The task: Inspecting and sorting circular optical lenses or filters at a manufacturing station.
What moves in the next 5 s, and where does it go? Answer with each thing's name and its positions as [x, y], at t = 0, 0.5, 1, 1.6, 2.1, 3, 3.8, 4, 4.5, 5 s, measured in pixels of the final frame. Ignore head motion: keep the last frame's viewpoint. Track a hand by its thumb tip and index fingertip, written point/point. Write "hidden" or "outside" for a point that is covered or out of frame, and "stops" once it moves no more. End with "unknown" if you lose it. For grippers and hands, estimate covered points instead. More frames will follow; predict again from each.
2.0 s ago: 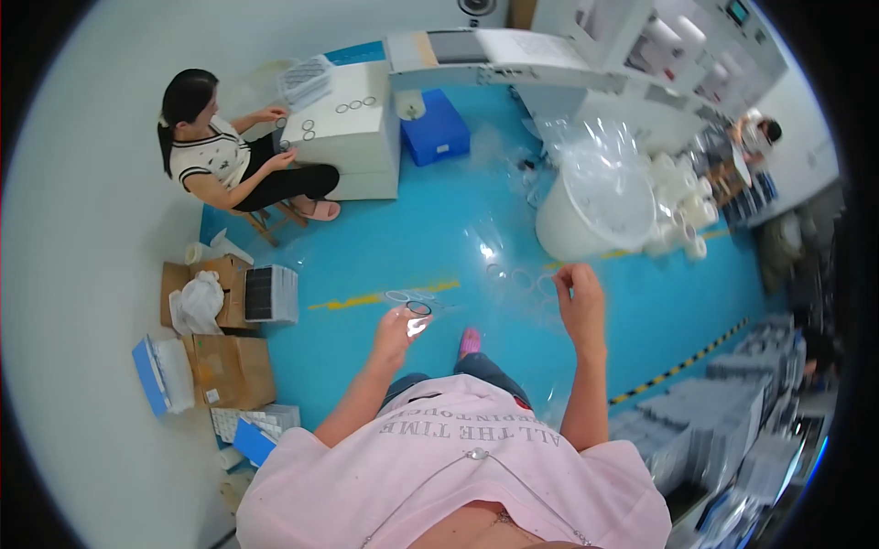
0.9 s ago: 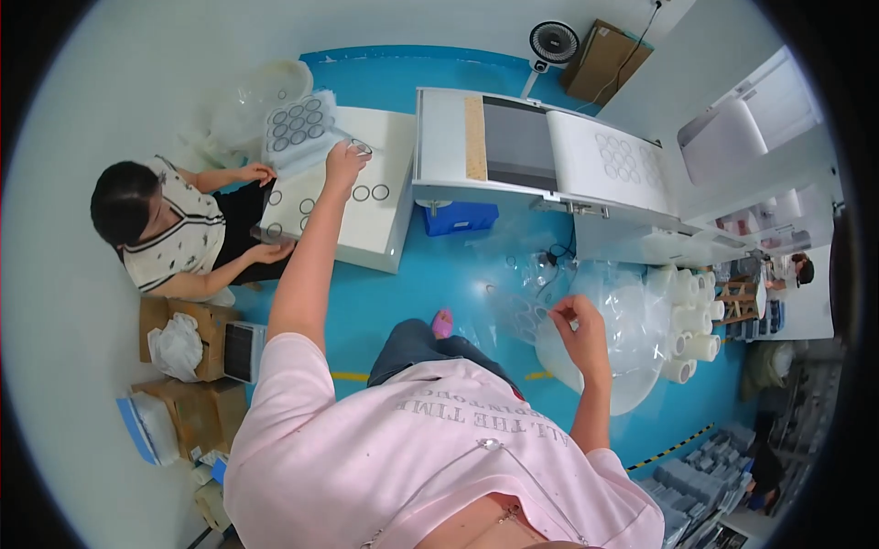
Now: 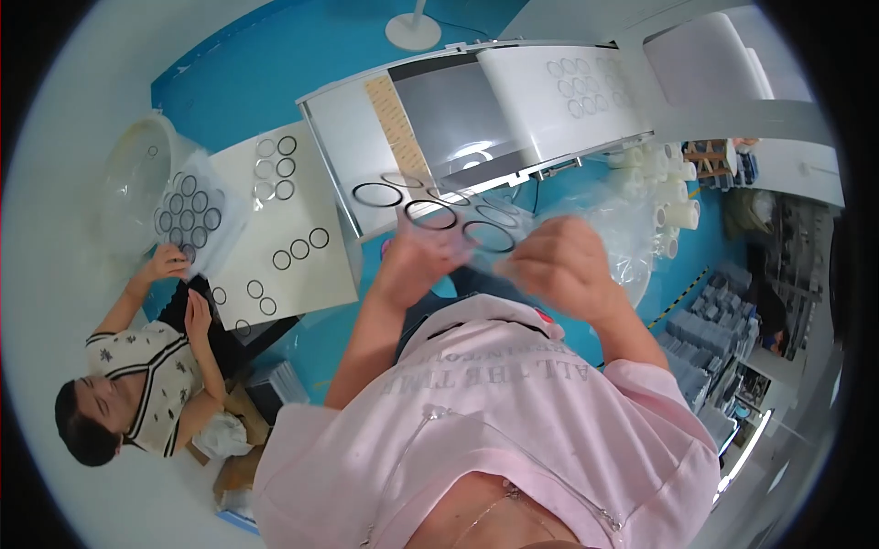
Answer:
clear film sheet of black-rimmed lenses: [437, 210] [511, 167] [587, 135] [611, 113] [640, 102] [529, 105] [517, 96] [517, 97] [524, 93] [528, 93]
left hand: [410, 213]/[441, 212] [451, 134]/[514, 113] [505, 136]/[511, 135] [546, 117]/[534, 103] [607, 109]/[605, 105] [484, 101]/[475, 108] [487, 91]/[475, 81] [523, 96]/[520, 78] [506, 105]/[498, 84] [507, 127]/[500, 105]
right hand: [515, 268]/[516, 265] [554, 224]/[557, 216] [620, 121]/[625, 121] [625, 114]/[628, 114] [626, 104]/[646, 83] [544, 88]/[550, 92] [531, 81]/[540, 80] [534, 79]/[540, 80] [537, 101]/[535, 94] [541, 110]/[534, 104]

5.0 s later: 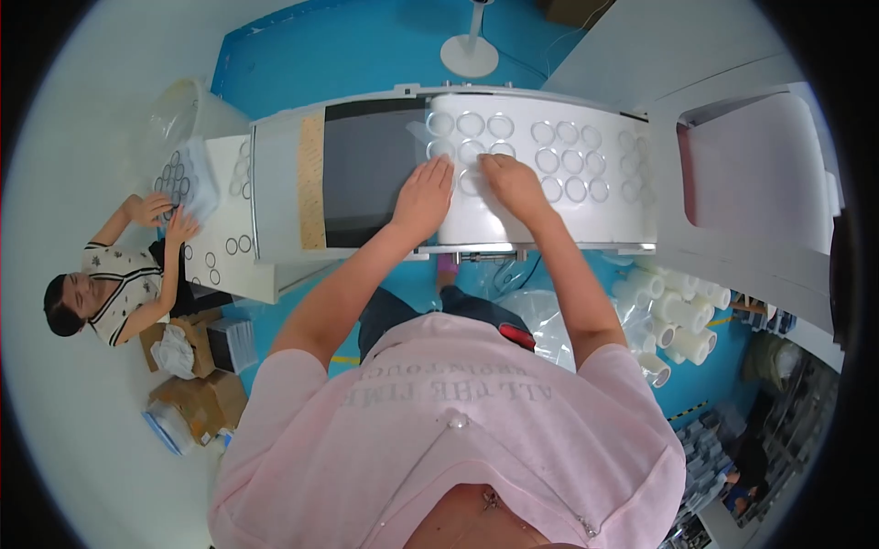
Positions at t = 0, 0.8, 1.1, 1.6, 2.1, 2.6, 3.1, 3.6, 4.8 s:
clear film sheet of black-rimmed lenses: [240, 167] [240, 167] [240, 167] [240, 167] [262, 156] [182, 253] [233, 250] [246, 218] [243, 231]
left hand: [447, 186]/[447, 160] [392, 286]/[374, 300] [263, 272]/[272, 283] [250, 215]/[248, 213] [242, 220]/[238, 216] [129, 237]/[130, 221] [186, 187]/[196, 178] [182, 226]/[182, 223] [191, 177]/[180, 180]
right hand: [494, 175]/[488, 166] [595, 281]/[598, 266] [462, 261]/[464, 252] [248, 166]/[252, 159] [285, 166]/[289, 156] [197, 210]/[196, 212] [279, 194]/[282, 198] [314, 153]/[324, 166] [282, 196]/[280, 206]

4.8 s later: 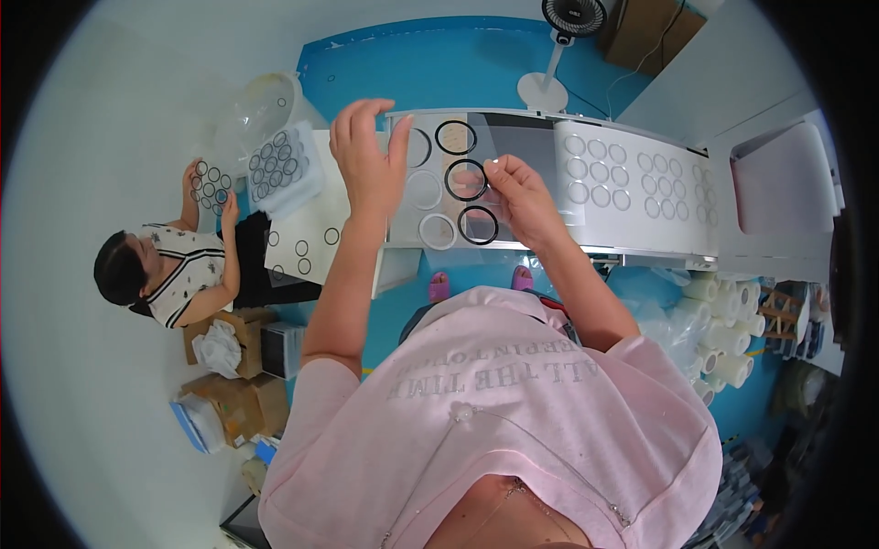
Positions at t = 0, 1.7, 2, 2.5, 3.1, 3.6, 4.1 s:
clear film sheet of black-rimmed lenses: [448, 184] [458, 178] [458, 180] [461, 181] [471, 187] [469, 186] [466, 174]
left hand: [409, 118]/[393, 117] [422, 160]/[428, 176] [427, 160]/[433, 176] [437, 160]/[439, 175] [429, 178]/[439, 187] [416, 187]/[426, 196] [425, 177]/[429, 194]
right hand: [489, 163]/[479, 173] [497, 166]/[489, 182] [482, 190]/[486, 203] [477, 207]/[491, 210] [506, 196]/[510, 202] [512, 191]/[517, 198] [498, 185]/[509, 194]

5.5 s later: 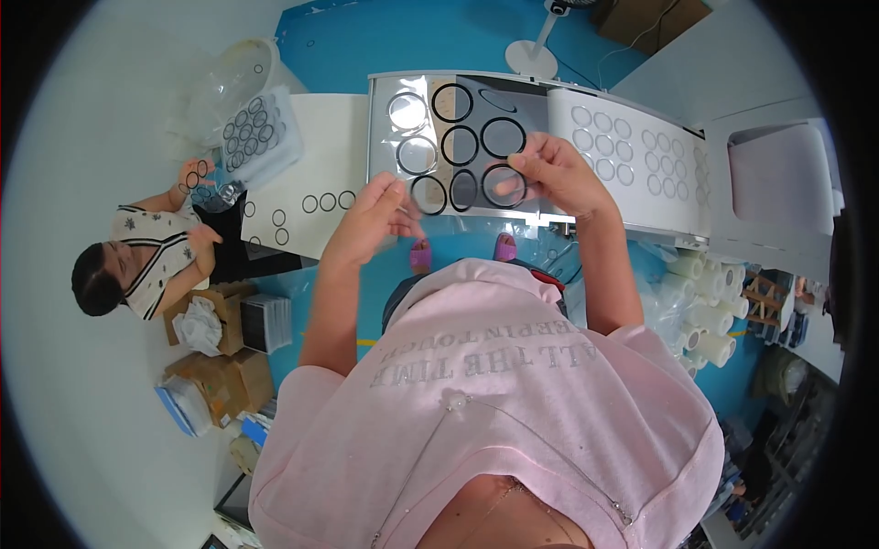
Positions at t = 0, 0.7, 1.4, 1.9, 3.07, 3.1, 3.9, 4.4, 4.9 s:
clear film sheet of black-rimmed lenses: [457, 147] [456, 146] [432, 140] [378, 164] [325, 243] [323, 245] [258, 266] [242, 274] [230, 283]
left hand: [400, 184]/[406, 199] [378, 182]/[388, 142] [337, 169]/[344, 121] [284, 225]/[296, 154] [236, 283]/[283, 209] [235, 287]/[278, 213] [202, 317]/[233, 242] [190, 326]/[221, 255] [184, 338]/[210, 266]
right hand: [515, 155]/[529, 163] [542, 155]/[517, 142] [537, 130]/[508, 121] [489, 127]/[455, 125] [370, 177]/[362, 125] [367, 192]/[359, 129] [291, 250]/[269, 203] [270, 255]/[252, 223] [253, 260]/[233, 230]

